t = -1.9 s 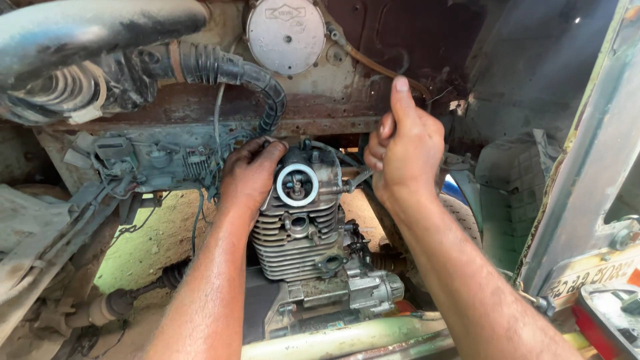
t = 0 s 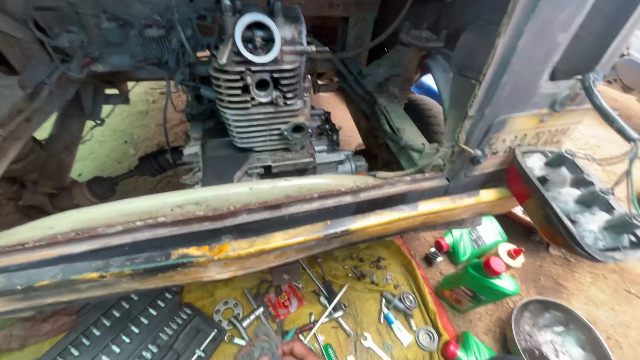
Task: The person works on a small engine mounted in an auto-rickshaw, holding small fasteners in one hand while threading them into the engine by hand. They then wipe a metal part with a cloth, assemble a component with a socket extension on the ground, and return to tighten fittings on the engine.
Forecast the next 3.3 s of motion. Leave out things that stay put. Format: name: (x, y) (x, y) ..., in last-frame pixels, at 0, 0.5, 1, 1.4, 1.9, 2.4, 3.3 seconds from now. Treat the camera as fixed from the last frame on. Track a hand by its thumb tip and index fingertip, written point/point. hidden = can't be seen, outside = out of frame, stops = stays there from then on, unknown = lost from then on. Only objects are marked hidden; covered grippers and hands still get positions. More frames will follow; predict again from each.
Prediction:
grey wad of cleaning cloth: (262, 345) (250, 291) (226, 190) (198, 170) (193, 166) (192, 175) (197, 169)

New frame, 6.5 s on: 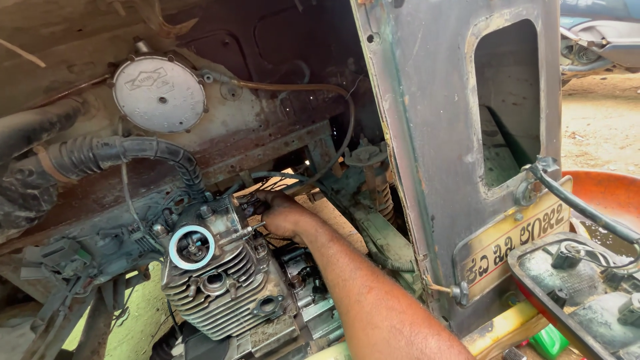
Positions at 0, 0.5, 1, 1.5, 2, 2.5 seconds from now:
right hand: (269, 224)/(248, 204) (273, 225)/(252, 219) (287, 219)/(282, 219) outside outside outside

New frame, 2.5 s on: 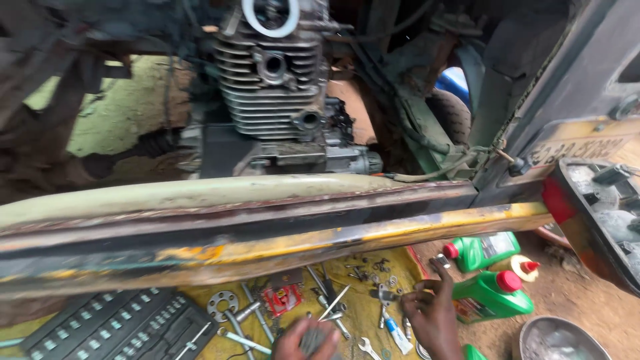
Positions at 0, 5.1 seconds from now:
grey wad of cleaning cloth: (314, 339) outside
left hand: (338, 328)/(330, 319) outside
right hand: (406, 302)/(436, 266) outside/(353, 351)

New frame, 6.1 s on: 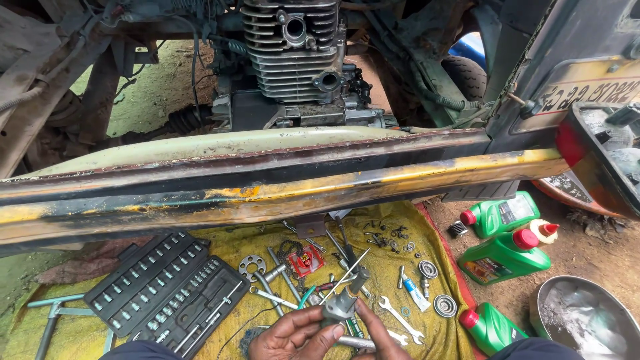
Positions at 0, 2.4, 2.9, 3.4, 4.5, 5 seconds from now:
flanged metal chain tensioner: (342, 304) (332, 306) (333, 309) (341, 318) (333, 308) (323, 306)
left hand: (331, 328)/(326, 309) (323, 334)/(321, 328) (323, 329)/(318, 308) (337, 341)/(336, 312) (328, 330)/(322, 299) (319, 325)/(316, 300)

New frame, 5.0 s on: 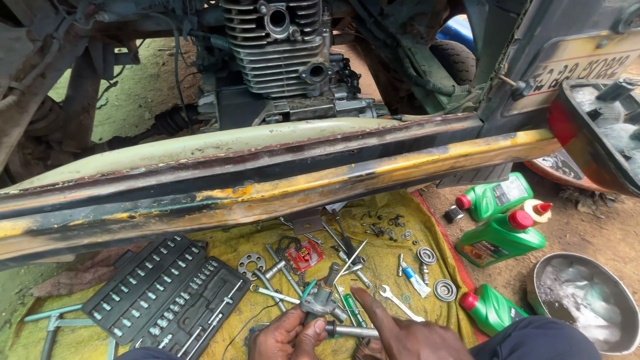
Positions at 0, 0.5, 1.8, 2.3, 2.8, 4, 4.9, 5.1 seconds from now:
grey wad of cleaning cloth: (253, 336) (253, 336) (253, 336) (253, 336) hidden (419, 326) hidden hidden
flanged metal chain tensioner: (320, 300) (312, 299) (324, 328) (308, 309) (288, 301) (319, 297) (320, 296) (325, 296)
small tensioner cap bolt: hidden hidden hidden hidden hidden hidden (335, 302) (349, 309)
left hand: (317, 319)/(313, 294) (308, 321)/(308, 297) (319, 351)/(331, 337) (302, 331)/(319, 323) (287, 319)/(299, 315) (312, 291)/(290, 270) (321, 290)/(301, 277) (327, 293)/(298, 277)
right hand: (368, 348)/(360, 296) outside/(331, 321) unknown

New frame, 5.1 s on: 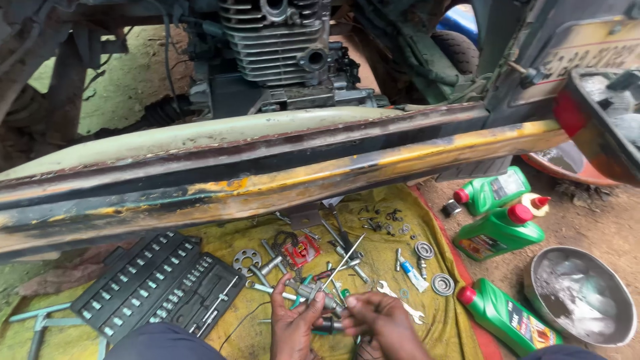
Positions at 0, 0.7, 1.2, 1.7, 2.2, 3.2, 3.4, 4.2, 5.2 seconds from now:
flanged metal chain tensioner: (318, 297) (318, 307) (321, 296) (315, 293) (311, 292) (311, 289) (308, 286) (314, 295) (304, 284)
small tensioner cap bolt: (343, 311) (332, 319) (341, 312) (339, 303) (336, 301) (340, 305) (372, 298) hidden hidden
left hand: (320, 295)/(292, 277) (318, 301)/(287, 283) (332, 302)/(303, 265) (318, 296)/(289, 271) (319, 295)/(288, 270) (303, 287)/(282, 274) (300, 285)/(290, 278) (307, 288)/(299, 283) (294, 285)/(287, 279)
right hand: (353, 305)/(350, 304) (338, 319)/(336, 314) (344, 314)/(338, 330) (336, 314)/(339, 316) (337, 301)/(340, 302) (354, 297)/(346, 298) (379, 287)/(373, 281) (386, 269)/(384, 265) (329, 284)/(329, 283)

